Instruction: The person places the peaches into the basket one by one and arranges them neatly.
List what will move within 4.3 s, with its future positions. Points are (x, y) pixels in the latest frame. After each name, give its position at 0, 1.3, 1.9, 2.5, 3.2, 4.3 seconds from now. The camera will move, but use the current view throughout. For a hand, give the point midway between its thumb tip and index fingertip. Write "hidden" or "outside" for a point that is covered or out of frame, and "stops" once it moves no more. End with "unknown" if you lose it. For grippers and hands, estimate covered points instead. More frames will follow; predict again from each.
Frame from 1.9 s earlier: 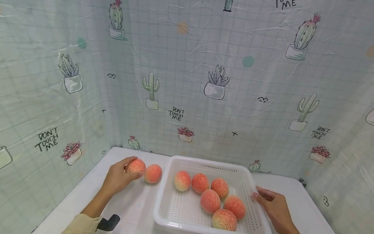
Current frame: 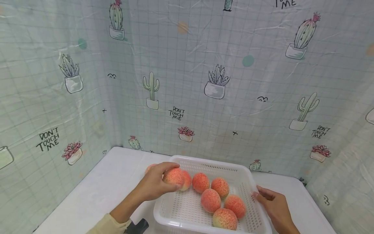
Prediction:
pink-orange peach: (174, 178) (187, 186) (188, 189) (190, 192) (191, 195) (186, 198)
left hand: (179, 177) (189, 187) (191, 190) (192, 194) (192, 199) (185, 179)

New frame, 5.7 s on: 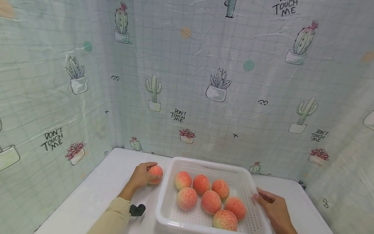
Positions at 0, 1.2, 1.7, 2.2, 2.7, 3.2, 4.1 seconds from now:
pink-orange peach: (155, 174) (151, 172) (152, 172) (157, 174) (166, 179) (175, 185) (188, 196)
left hand: (156, 171) (154, 169) (155, 169) (160, 172) (169, 177) (179, 183) (193, 194)

